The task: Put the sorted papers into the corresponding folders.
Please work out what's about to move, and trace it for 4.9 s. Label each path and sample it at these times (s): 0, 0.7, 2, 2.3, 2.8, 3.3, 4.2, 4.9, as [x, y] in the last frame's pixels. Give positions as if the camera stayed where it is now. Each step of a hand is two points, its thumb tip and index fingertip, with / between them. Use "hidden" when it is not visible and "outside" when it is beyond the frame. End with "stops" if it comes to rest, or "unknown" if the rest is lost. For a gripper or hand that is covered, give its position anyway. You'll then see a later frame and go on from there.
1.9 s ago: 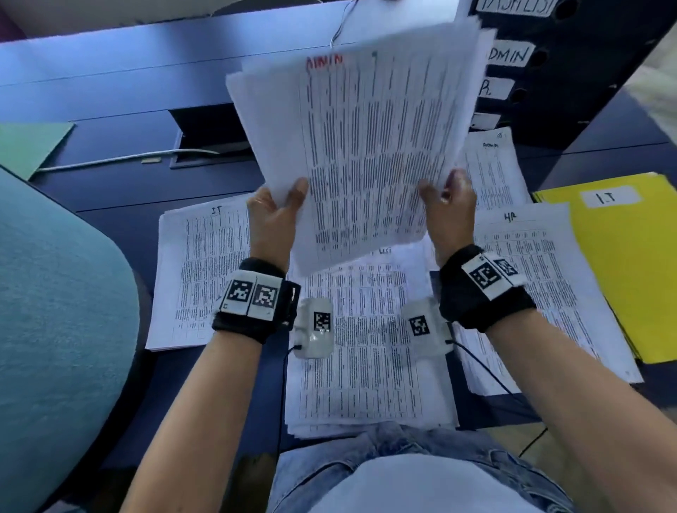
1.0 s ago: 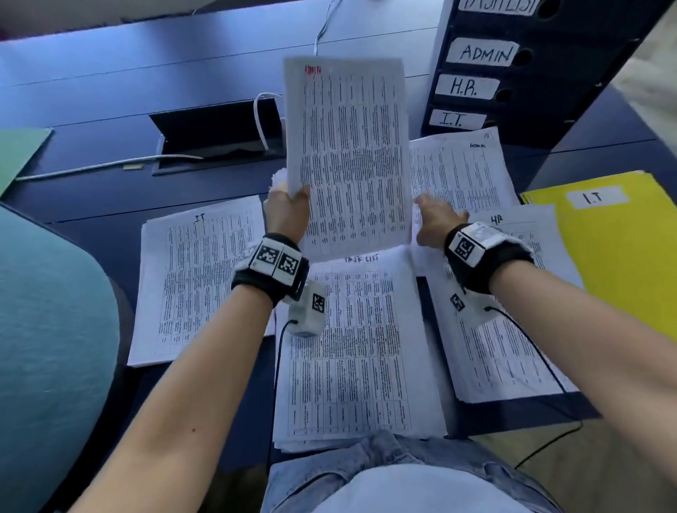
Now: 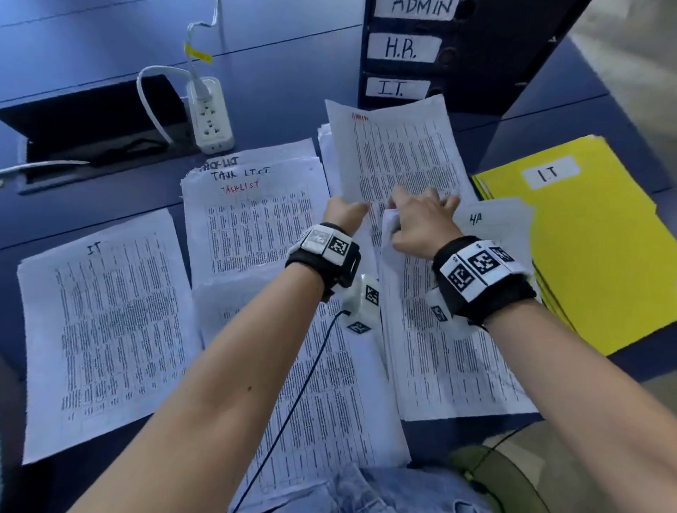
papers with black TASK LIST heading: [317, 391] [317, 391] [284, 381] [282, 383] [284, 383] [281, 415] [282, 417] [285, 389]
papers with large red TASK LIST heading: hidden hidden hidden hidden hidden hidden [250, 312] [172, 302]
left hand: [368, 209]/[362, 210] [268, 232]/[270, 229] [182, 342]/[166, 304] [185, 340]/[168, 303] [179, 337]/[179, 324] [154, 315]/[195, 323] [197, 348]/[173, 320] [186, 357]/[226, 362]
right hand: [400, 223]/[394, 207] [367, 239]/[352, 210] [320, 290]/[312, 258] [313, 296]/[309, 257] [313, 290]/[314, 273] [315, 328]/[296, 336] [311, 331]/[303, 342] [312, 330]/[316, 328]

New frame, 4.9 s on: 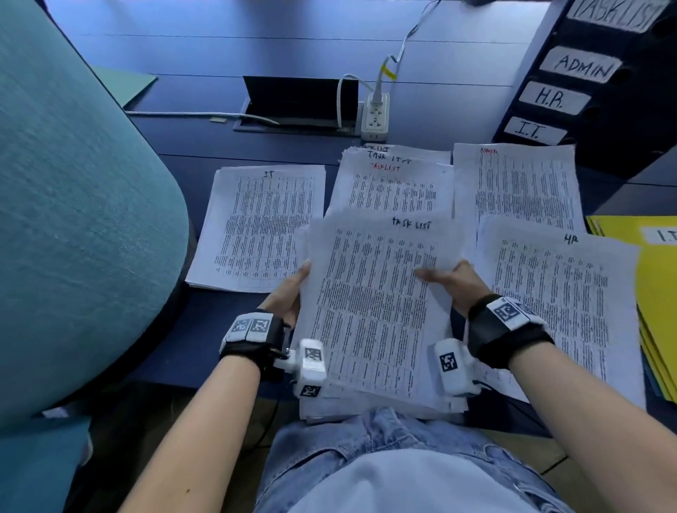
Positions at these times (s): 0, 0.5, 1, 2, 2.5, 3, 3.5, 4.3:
papers with black TASK LIST heading: [379, 307] [361, 197] [377, 193] [357, 153] stops
papers with large red TASK LIST heading: [326, 210] [294, 180] [286, 67] [333, 255] [332, 260] [333, 260] stops
left hand: [309, 260]/[332, 280] [266, 176]/[279, 182] [207, 45]/[209, 53] [297, 227]/[295, 230] [276, 214]/[293, 241] [280, 242]/[268, 198] [295, 222]/[274, 195] [276, 212]/[284, 213]
right hand: [414, 273]/[420, 271] [431, 211]/[437, 213] [458, 192]/[469, 178] [382, 239]/[403, 212] [398, 253]/[384, 248] [392, 255]/[385, 246] [395, 258]/[389, 252] [383, 247]/[394, 221]

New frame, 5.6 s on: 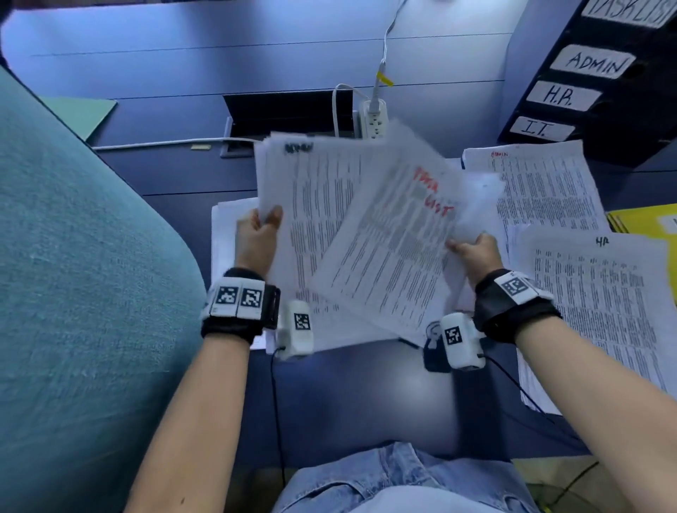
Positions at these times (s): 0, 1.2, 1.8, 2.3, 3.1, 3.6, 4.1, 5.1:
papers with large red TASK LIST heading: [400, 235] [419, 193] [414, 202] stops
papers with black ADMIN heading: [312, 227] [382, 302] [384, 314] [380, 324] [381, 332] [382, 345] [384, 340] [388, 344]
left hand: [279, 206]/[287, 211] [329, 253]/[329, 260] [331, 272]/[330, 277] [326, 252]/[312, 225] [321, 256]/[326, 261] [329, 267]/[324, 247] [339, 247]/[346, 261] [345, 252]/[340, 229]
right hand: [440, 242]/[448, 239] [482, 222]/[472, 212] [425, 265]/[444, 237] [430, 263]/[428, 269] [388, 271]/[397, 215] [378, 306]/[371, 300] [380, 292]/[374, 262] [384, 292]/[381, 287]

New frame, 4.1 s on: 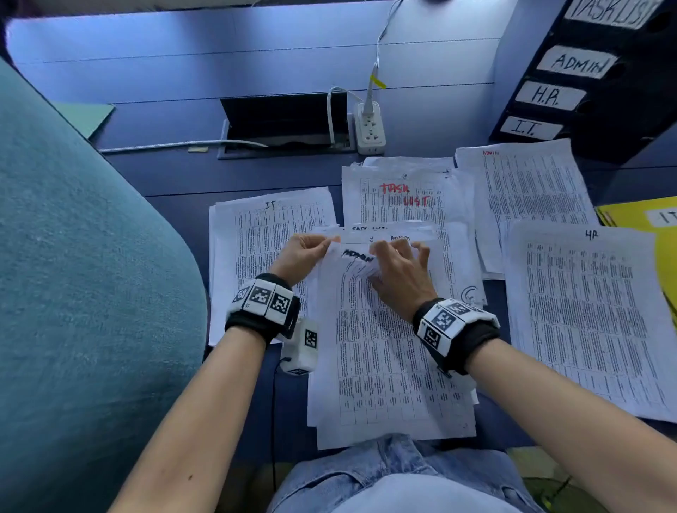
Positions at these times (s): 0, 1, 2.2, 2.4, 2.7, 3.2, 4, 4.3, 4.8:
papers with black ADMIN heading: [381, 333] [384, 338] [386, 333] [398, 291] [421, 243] [474, 196] [484, 157] [516, 193] [526, 198]
paper stack with HR heading: [587, 312] [587, 312] [587, 312] [587, 312] [587, 312] [587, 312] [610, 321] [615, 315] [599, 320]
left hand: [335, 242]/[343, 257] [341, 248]/[337, 225] [358, 227]/[354, 233] [386, 234]/[373, 241] [383, 221]/[383, 220] [442, 209]/[429, 211] [457, 171]/[446, 171] [490, 202]/[475, 195] [515, 206]/[480, 188]
right hand: [377, 287]/[370, 257] [380, 287]/[377, 282] [372, 255]/[384, 263] [396, 199]/[415, 215] [478, 200]/[539, 182] [554, 207]/[554, 206] [554, 250]/[555, 243] [550, 241]/[553, 240] [531, 244]/[519, 230]

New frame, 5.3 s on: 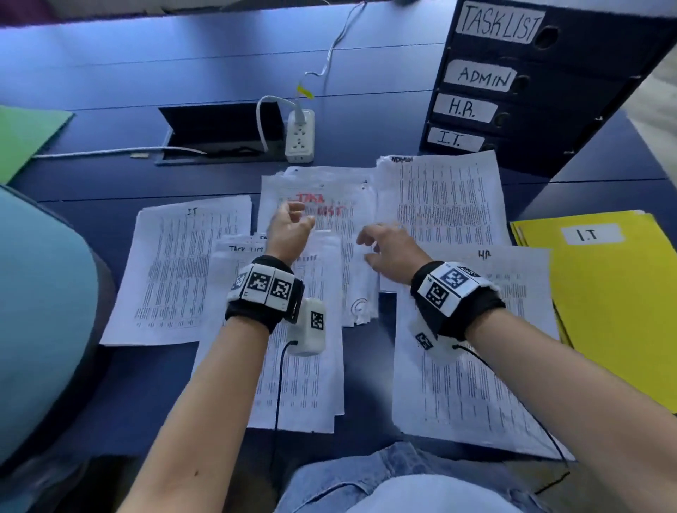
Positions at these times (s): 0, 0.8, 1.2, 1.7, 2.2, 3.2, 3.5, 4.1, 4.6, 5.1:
papers with double black TASK LIST heading: [277, 338] [260, 329] [250, 325] [255, 326] [243, 326] [234, 338] [235, 345] [219, 357] [226, 367] [237, 349]
left hand: [311, 216]/[305, 207] [224, 285]/[224, 277] [217, 282]/[217, 276] [224, 282]/[224, 280] [230, 282]/[194, 244] [213, 248]/[218, 248] [210, 250]/[209, 246] [209, 249]/[226, 257] [215, 281]/[217, 239] [219, 268]/[229, 260]
right hand: [368, 252]/[357, 241] [330, 280]/[346, 269] [308, 281]/[325, 243] [310, 249]/[318, 237] [316, 240]/[302, 244] [245, 283]/[249, 239] [260, 280]/[269, 271] [246, 291]/[252, 286] [242, 309]/[233, 296] [263, 268]/[267, 263]

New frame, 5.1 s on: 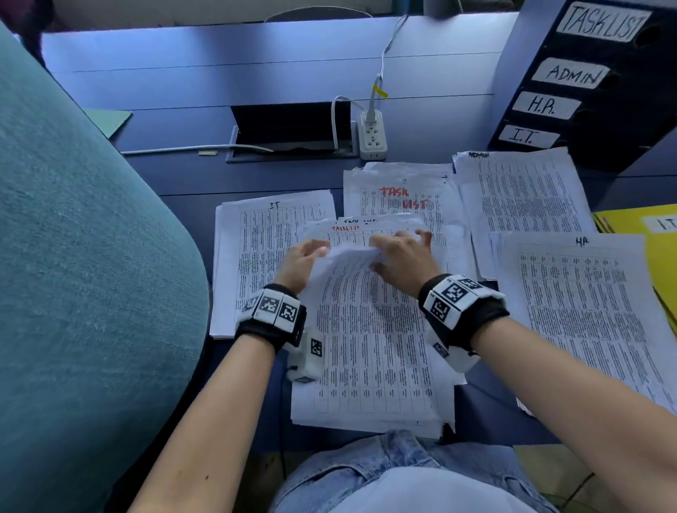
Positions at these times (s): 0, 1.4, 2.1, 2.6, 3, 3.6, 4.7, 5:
papers with double black TASK LIST heading: [370, 333] [362, 319] [366, 328] [373, 331] [378, 287] [388, 123] [393, 247] [403, 241]
stack of printed papers with small red heading: hidden hidden hidden hidden hidden [386, 323] [373, 349] [372, 344]
left hand: [326, 256]/[329, 250] [337, 230]/[342, 241] [329, 237]/[326, 235] [321, 238]/[333, 236] [350, 257]/[342, 258] [332, 137]/[309, 121] [329, 284]/[318, 283] [319, 272]/[323, 282]
right hand: [373, 256]/[373, 252] [360, 255]/[360, 251] [345, 250]/[348, 253] [359, 261]/[368, 265] [384, 203]/[380, 192] [473, 129]/[489, 108] [427, 261]/[433, 267] [439, 257]/[442, 257]

